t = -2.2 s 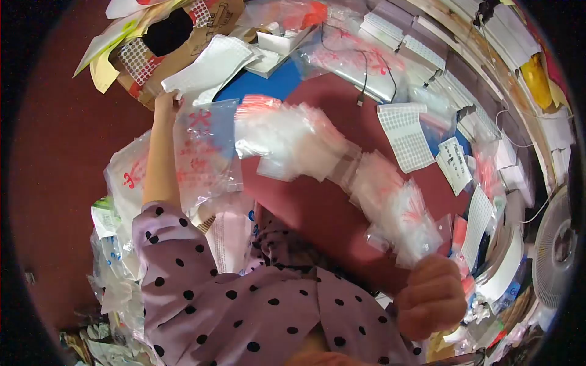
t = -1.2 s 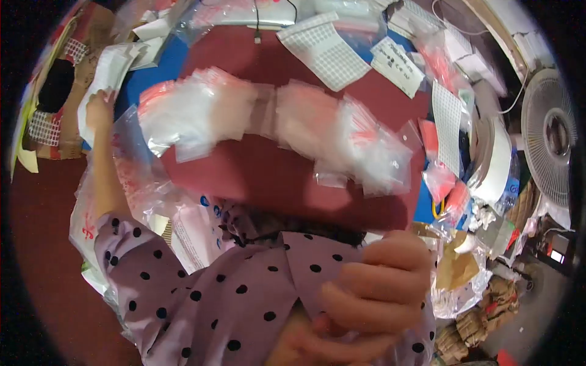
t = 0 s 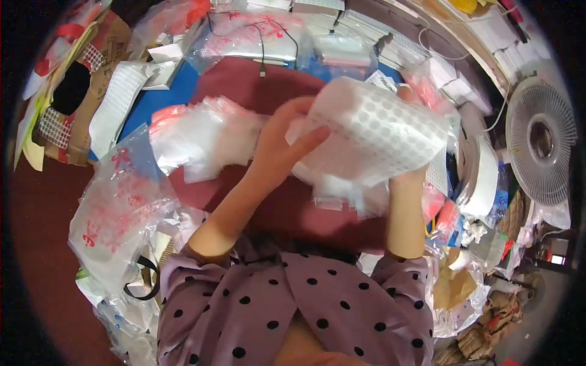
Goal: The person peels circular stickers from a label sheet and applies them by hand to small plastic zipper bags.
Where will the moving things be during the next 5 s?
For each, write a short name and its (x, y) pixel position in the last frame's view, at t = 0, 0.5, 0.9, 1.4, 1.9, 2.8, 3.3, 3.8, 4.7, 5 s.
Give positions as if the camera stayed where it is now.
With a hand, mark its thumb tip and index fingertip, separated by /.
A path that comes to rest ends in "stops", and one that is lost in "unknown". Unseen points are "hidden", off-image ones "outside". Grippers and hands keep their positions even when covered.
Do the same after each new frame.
sheet of round stickers: (375, 130) (354, 191) (331, 247) (332, 240) (326, 233) (324, 229) (329, 225) (326, 226) (312, 237) (319, 232)
left hand: (318, 129)/(311, 105) (340, 192)/(331, 177) (260, 151)/(258, 138) (255, 138)/(244, 117) (297, 173)/(295, 158) (323, 209)/(325, 203) (323, 197)/(326, 195) (323, 194)/(326, 192) (307, 214)/(311, 210) (306, 210)/(311, 206)
right hand: (426, 107)/(410, 98) (369, 201)/(383, 174) (355, 234)/(355, 228) (349, 228)/(349, 217) (344, 225)/(347, 214) (348, 207)/(349, 203) (362, 207)/(362, 202) (358, 206)/(358, 200) (341, 223)/(344, 215) (348, 220)/(352, 211)

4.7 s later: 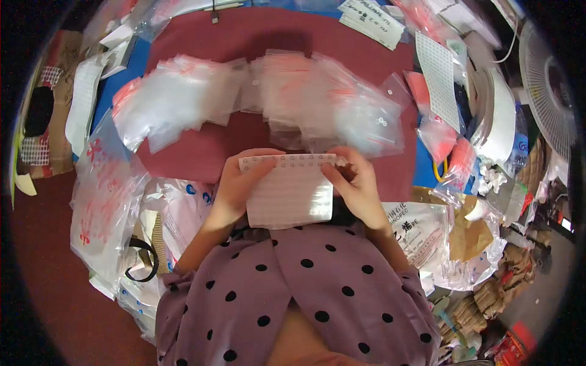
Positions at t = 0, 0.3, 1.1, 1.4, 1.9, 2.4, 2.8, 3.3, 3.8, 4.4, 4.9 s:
sheet of round stickers: (288, 190) (295, 184) (334, 176) (366, 182) (323, 153) (324, 109) (331, 139) (303, 163) (274, 182) (286, 185) (300, 178)
left hand: (273, 162)/(282, 157) (270, 158)/(280, 152) (277, 163)/(270, 127) (303, 198)/(301, 178) (299, 174)/(303, 160) (282, 158)/(278, 131) (305, 172)/(304, 154) (287, 162)/(286, 153) (258, 158)/(258, 155) (259, 151)/(255, 158) (283, 146)/(277, 147)
right hand: (322, 169)/(326, 159) (329, 165)/(334, 153) (367, 182)/(386, 156) (402, 176)/(408, 155) (316, 192)/(321, 134) (343, 169)/(371, 126) (315, 172)/(330, 118) (305, 144)/(309, 120) (271, 148)/(269, 127) (278, 157)/(280, 137) (298, 157)/(317, 132)

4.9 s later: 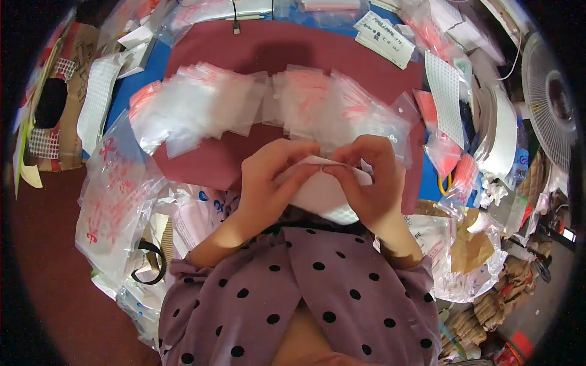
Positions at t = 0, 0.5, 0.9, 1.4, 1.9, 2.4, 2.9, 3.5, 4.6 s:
sheet of round stickers: (325, 189) (323, 185) (305, 182) (272, 195) (253, 188) (277, 173) (281, 176) (249, 167) (208, 45)
bunch of small red-striped zipper bags: (337, 108) (337, 108) (337, 108) (337, 108) (337, 108) (337, 108) (337, 108) (337, 108) (338, 121)
left hand: (310, 160)/(304, 161) (307, 166)/(305, 160) (284, 164)/(287, 156) (242, 156)/(245, 155) (222, 148)/(229, 149) (238, 143)/(235, 134) (241, 146)/(237, 139) (190, 147)/(192, 137) (273, 86)/(276, 76)
right hand: (323, 171)/(342, 149) (323, 165)/(338, 138) (302, 158)/(295, 144) (257, 169)/(239, 157) (239, 161)/(225, 159) (249, 89)/(241, 69) (251, 87)/(247, 73) (257, 106)/(248, 96) (404, 141)/(406, 126)

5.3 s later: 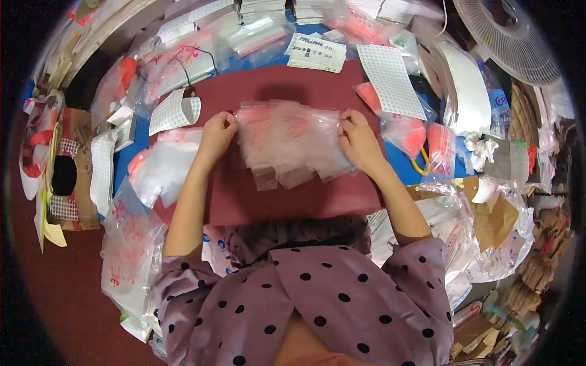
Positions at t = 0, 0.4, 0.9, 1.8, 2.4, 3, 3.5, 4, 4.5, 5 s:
bunch of small red-striped zipper bags: (291, 142) (303, 143) (292, 139) (321, 146) (317, 144) (318, 143) (316, 158) (309, 155) (296, 156) (306, 154)
left hand: (235, 124)/(233, 124) (296, 125)/(281, 107) (295, 133)/(269, 108) (304, 161)/(302, 121) (307, 164)/(290, 119) (307, 160)/(306, 130) (308, 171)/(291, 122) (305, 167)/(295, 142) (305, 170)/(292, 137) (300, 165)/(291, 140)
right hand: (344, 136)/(342, 126) (321, 135)/(327, 113) (294, 144)/(310, 119) (332, 164)/(334, 112) (329, 153)/(340, 117) (348, 125)/(342, 99) (326, 185)/(331, 134) (337, 154)/(342, 144) (306, 155)/(303, 146) (310, 124)/(311, 119)

